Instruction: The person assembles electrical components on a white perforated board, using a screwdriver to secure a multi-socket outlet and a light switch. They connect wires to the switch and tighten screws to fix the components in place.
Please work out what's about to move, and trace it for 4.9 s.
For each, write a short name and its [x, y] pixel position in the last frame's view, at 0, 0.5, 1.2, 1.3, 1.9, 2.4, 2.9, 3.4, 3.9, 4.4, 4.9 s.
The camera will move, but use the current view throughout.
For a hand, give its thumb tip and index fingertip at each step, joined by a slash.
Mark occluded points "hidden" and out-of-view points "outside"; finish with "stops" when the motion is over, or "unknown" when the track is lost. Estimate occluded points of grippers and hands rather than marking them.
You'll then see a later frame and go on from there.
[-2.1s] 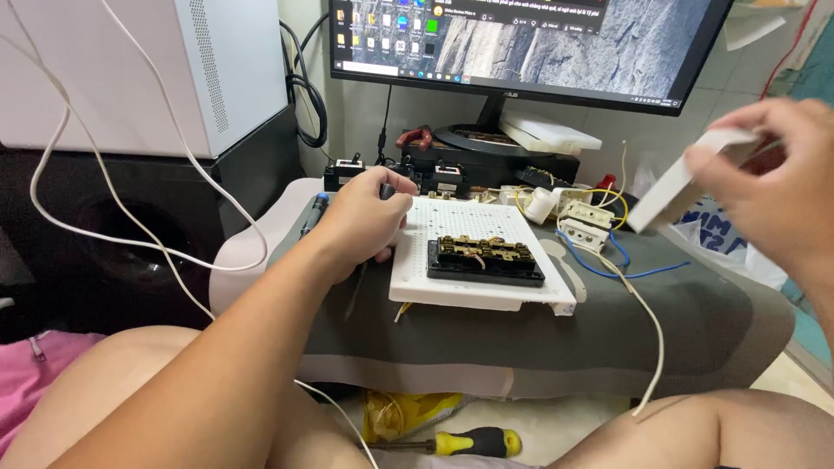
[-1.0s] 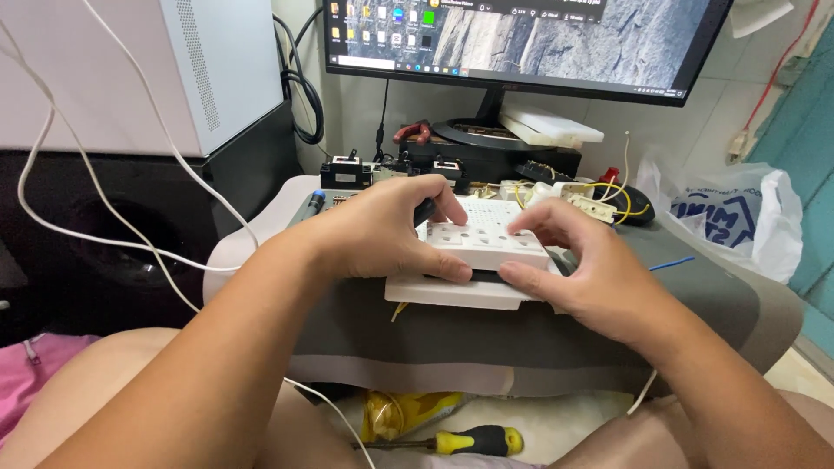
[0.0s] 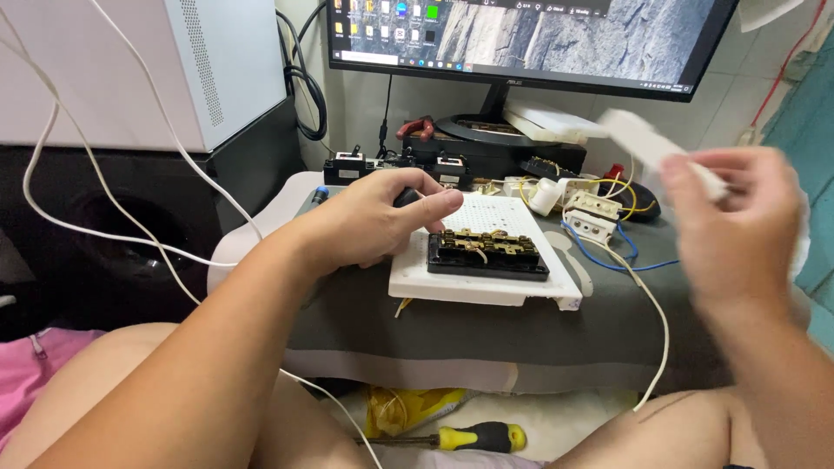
flat white socket cover: [661, 154] [714, 267] stops
black plate with yellow wire: [549, 169] [549, 169] [528, 163] [527, 163] [553, 144] [684, 81] [658, 239] stops
cream three-socket cover: [521, 188] [521, 188] [521, 188] [521, 188] [521, 188] [521, 188] [521, 188] [503, 188] [494, 183] [489, 153] [488, 195]
black-handled screwdriver: [405, 198] [398, 195] [393, 194] [393, 194] [395, 193] [392, 195] [394, 195] hidden hidden hidden [426, 188]
left hand: [459, 195]/[448, 218] [448, 186]/[430, 218] [443, 185]/[434, 207] [442, 185]/[433, 207] [445, 184]/[434, 206] [441, 185]/[426, 214] [441, 187]/[425, 216] [442, 189]/[431, 208] [441, 190]/[432, 206] [443, 193]/[432, 205] [489, 218]/[475, 187]
right hand: [674, 161]/[696, 162] [679, 214]/[697, 243] [527, 177]/[544, 160] [525, 176]/[541, 158] [577, 139]/[566, 124] [734, 61]/[722, 39] [654, 179]/[651, 191] [481, 183]/[534, 179] [469, 168]/[534, 157] [491, 156]/[522, 160] [464, 186]/[504, 184]

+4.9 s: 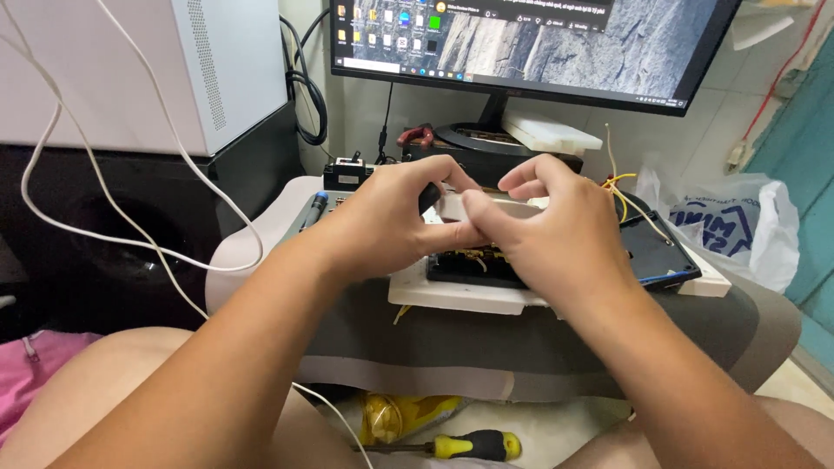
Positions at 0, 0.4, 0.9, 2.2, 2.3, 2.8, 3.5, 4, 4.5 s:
cream three-socket cover: [493, 208] [492, 239] [490, 253] [489, 254] [490, 253] [485, 251] [483, 250] [484, 252] [490, 253]
black-handled screwdriver: [427, 198] [419, 215] [413, 221] [412, 222] [412, 221] [404, 201] [459, 204] [472, 203] [471, 197]
left hand: [490, 229]/[476, 197] [451, 259]/[467, 225] [454, 278]/[465, 230] [460, 273]/[452, 233] [460, 278]/[454, 233] [463, 227]/[452, 202] [448, 27]/[460, 77] [516, 31]/[509, 85] [492, 33]/[489, 82]
right hand: [466, 197]/[504, 195] [500, 261]/[491, 218] [503, 276]/[493, 231] [497, 273]/[487, 232] [496, 275]/[488, 234] [468, 270]/[469, 226] stops

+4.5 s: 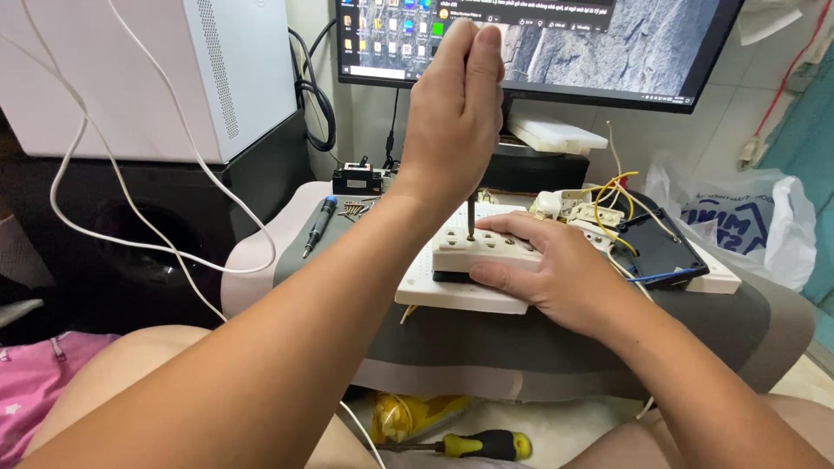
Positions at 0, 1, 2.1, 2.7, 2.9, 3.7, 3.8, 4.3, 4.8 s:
black-handled screwdriver: [472, 195] [474, 154] [480, 159] [483, 159] [488, 157] [485, 158] [484, 157] [482, 157] [475, 157]
left hand: [487, 36]/[487, 84] [518, 81]/[477, 70] [506, 102]/[499, 70] [498, 101]/[500, 70] [484, 102]/[509, 67] [506, 100]/[504, 76] [484, 97]/[499, 76] [490, 93]/[495, 73] [499, 103]/[483, 74]

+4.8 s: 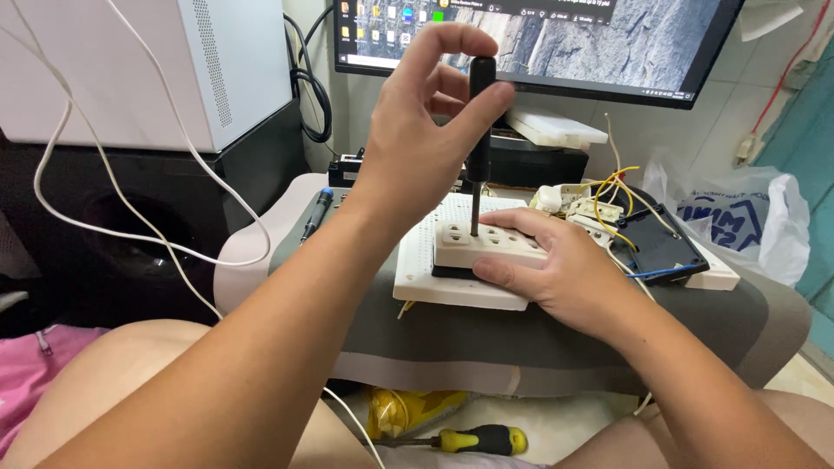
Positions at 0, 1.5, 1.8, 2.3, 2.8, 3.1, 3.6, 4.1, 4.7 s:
black-handled screwdriver: [478, 149] [535, 153] [535, 154] [535, 158] [536, 156] [535, 158] [455, 138] [457, 142] [480, 149]
left hand: [504, 92]/[488, 62] [530, 107]/[571, 60] [545, 103]/[571, 60] [577, 112]/[570, 68] [580, 106]/[586, 68] [569, 105]/[575, 65] [467, 73]/[459, 41] [467, 73]/[457, 48] [481, 89]/[504, 56]

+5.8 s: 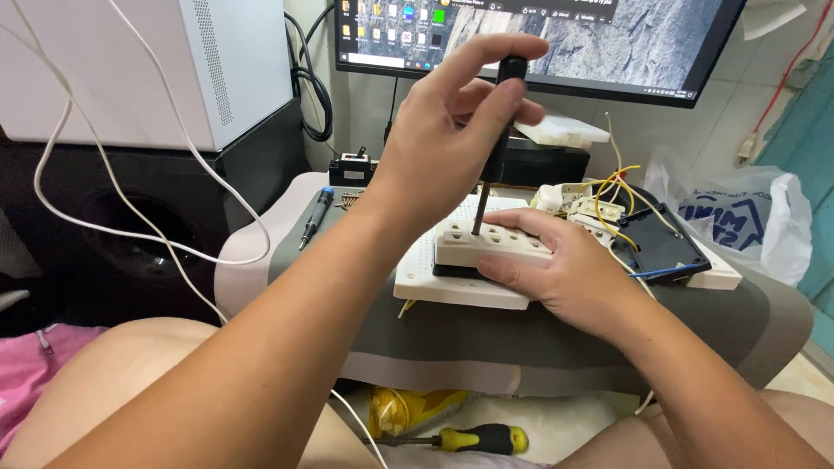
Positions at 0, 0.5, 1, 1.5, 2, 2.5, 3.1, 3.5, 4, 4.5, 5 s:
black-handled screwdriver: [495, 150] [471, 148] [480, 148] [477, 147] [489, 148] [485, 148] [491, 148] [484, 150] [425, 202] [434, 201] [405, 184]
black socket base with brass contacts: [457, 271] [457, 271] [457, 271] [457, 271] [457, 271] [457, 271] [457, 271] [457, 271] [466, 273] [478, 272] [471, 273]
left hand: [514, 89]/[540, 57] [486, 96]/[487, 46] [472, 100]/[509, 55] [503, 85]/[515, 52] [495, 86]/[533, 47] [499, 83]/[523, 53] [496, 88]/[534, 47] [493, 105]/[520, 48] [474, 258]/[477, 188] [468, 270]/[471, 179] [447, 184]/[445, 188]
right hand: [479, 259]/[481, 222] [468, 261]/[474, 224] [466, 256]/[469, 225] [466, 259]/[473, 222] [467, 257]/[470, 223] [466, 259]/[469, 223] [466, 259]/[471, 222] [468, 262]/[472, 221] [490, 263]/[479, 210] [492, 263]/[482, 214] [494, 280]/[485, 218]

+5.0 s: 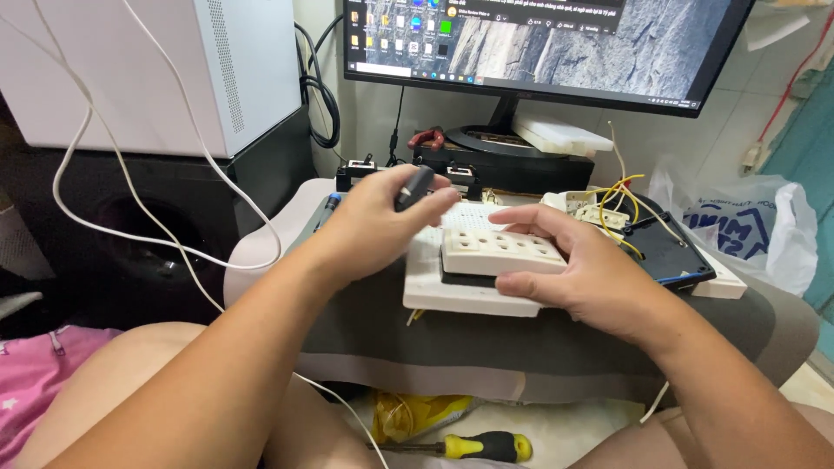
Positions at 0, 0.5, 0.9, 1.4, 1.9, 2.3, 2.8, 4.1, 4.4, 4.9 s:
black-handled screwdriver: [412, 190] [423, 215] [419, 201] [395, 216] [394, 219] hidden hidden hidden hidden [378, 244]
white perforated board: [493, 258] [496, 263] [496, 263] [496, 263] [496, 263] [496, 263] [496, 263] [495, 288] [494, 291] [490, 277]
black socket base with brass contacts: [476, 279] [510, 293] [510, 293] [510, 293] [510, 293] [510, 293] [510, 293] [504, 319] [502, 327] [501, 338]
small white switch with wires: [555, 201] [550, 209] [547, 213] [562, 164] [693, 49] [611, 36] [499, 141] [485, 160] [469, 156] [417, 116]
left hand: [453, 191]/[451, 195] [459, 223]/[432, 202] [436, 211]/[427, 208] [383, 228]/[388, 200] [385, 222]/[394, 208] [530, 153]/[524, 100] [517, 182]/[509, 121] [492, 178]/[482, 146] [482, 170]/[462, 143] [425, 137]/[405, 102]
right hand: [499, 285]/[490, 225] [529, 215]/[518, 206] [542, 230]/[531, 191] [545, 189]/[553, 132] [671, 46]/[734, 27] [613, 3]/outside [513, 147]/[512, 124] [468, 240]/[444, 242] [469, 243]/[443, 244] [465, 253]/[467, 195]

